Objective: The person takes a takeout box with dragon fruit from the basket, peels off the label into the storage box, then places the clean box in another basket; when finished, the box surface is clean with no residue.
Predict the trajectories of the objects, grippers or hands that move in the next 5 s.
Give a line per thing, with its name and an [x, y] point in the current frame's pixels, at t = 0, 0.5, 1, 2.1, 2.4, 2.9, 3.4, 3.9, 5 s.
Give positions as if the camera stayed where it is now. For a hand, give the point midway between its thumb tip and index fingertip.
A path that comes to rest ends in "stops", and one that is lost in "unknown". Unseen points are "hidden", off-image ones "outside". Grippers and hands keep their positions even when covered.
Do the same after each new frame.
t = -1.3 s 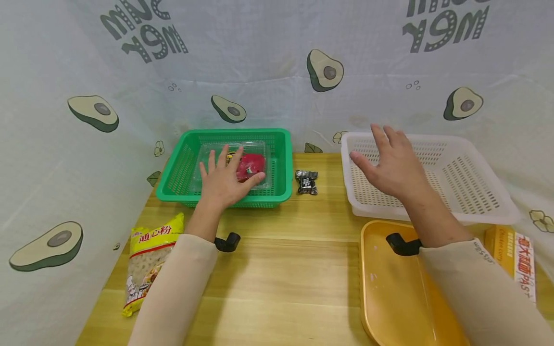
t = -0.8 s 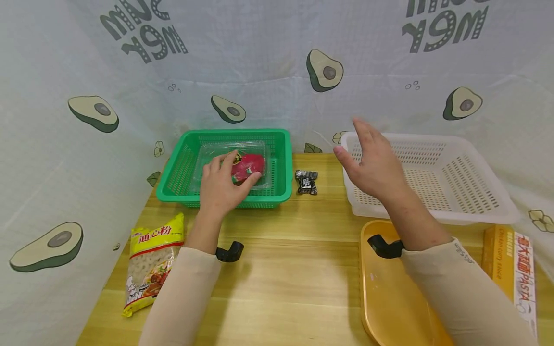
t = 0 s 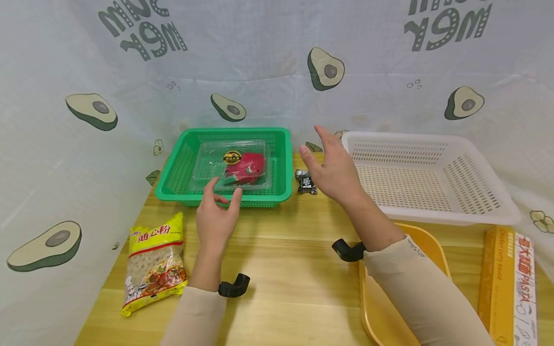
clear plastic takeout box with dragon fruit: [232, 165] [232, 165] [232, 165] [230, 163] [229, 164] [228, 165] [231, 162] [237, 151] [266, 135]
round black and gold label sticker: [232, 158] [232, 158] [232, 158] [232, 156] [231, 157] [230, 157] [230, 156] [234, 144] [270, 123]
left hand: [237, 182] [222, 188] stops
right hand: [318, 135] [286, 147] [270, 148] [263, 158] unknown

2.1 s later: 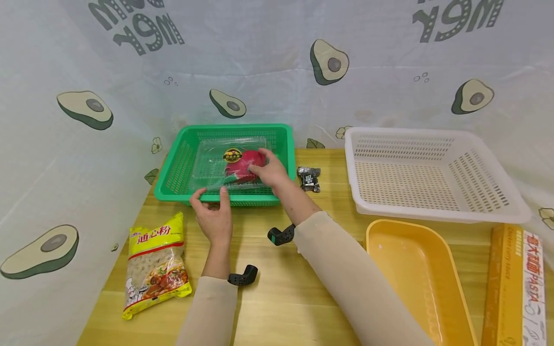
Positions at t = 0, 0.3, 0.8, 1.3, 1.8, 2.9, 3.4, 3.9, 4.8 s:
clear plastic takeout box with dragon fruit: [230, 161] [230, 162] [229, 164] [232, 161] [238, 150] [268, 133] [291, 139] [311, 159] [329, 201]
round black and gold label sticker: [232, 155] [231, 155] [230, 156] [230, 155] [234, 143] [272, 120] [296, 129] [315, 147] [331, 193]

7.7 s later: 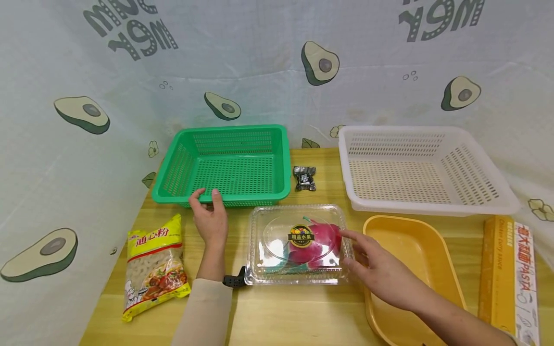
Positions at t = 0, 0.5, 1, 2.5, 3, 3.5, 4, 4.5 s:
left hand: [219, 190] [227, 193] [262, 217] [273, 224] stops
right hand: [349, 248] [345, 229] [316, 218] [306, 233] [308, 232] [310, 230] stops

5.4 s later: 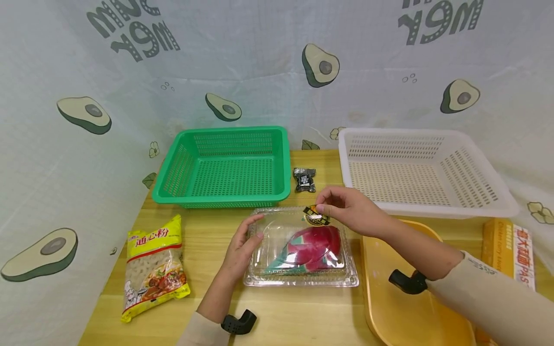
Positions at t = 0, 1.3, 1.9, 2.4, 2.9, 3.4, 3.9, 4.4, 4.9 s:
clear plastic takeout box with dragon fruit: [300, 247] hidden [300, 247] [300, 247] [299, 247] [293, 252] [283, 248] [300, 200] [325, 166]
round black and gold label sticker: [316, 215] [381, 263] stops
right hand: [328, 211] [418, 248] [447, 221] [467, 211] stops

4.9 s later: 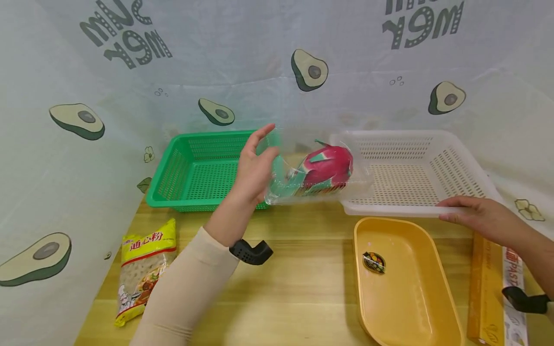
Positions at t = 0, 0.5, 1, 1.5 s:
clear plastic takeout box with dragon fruit: [315, 167] [343, 155] [372, 161] [387, 168]
left hand: [285, 135] [316, 117] [366, 121] [393, 132]

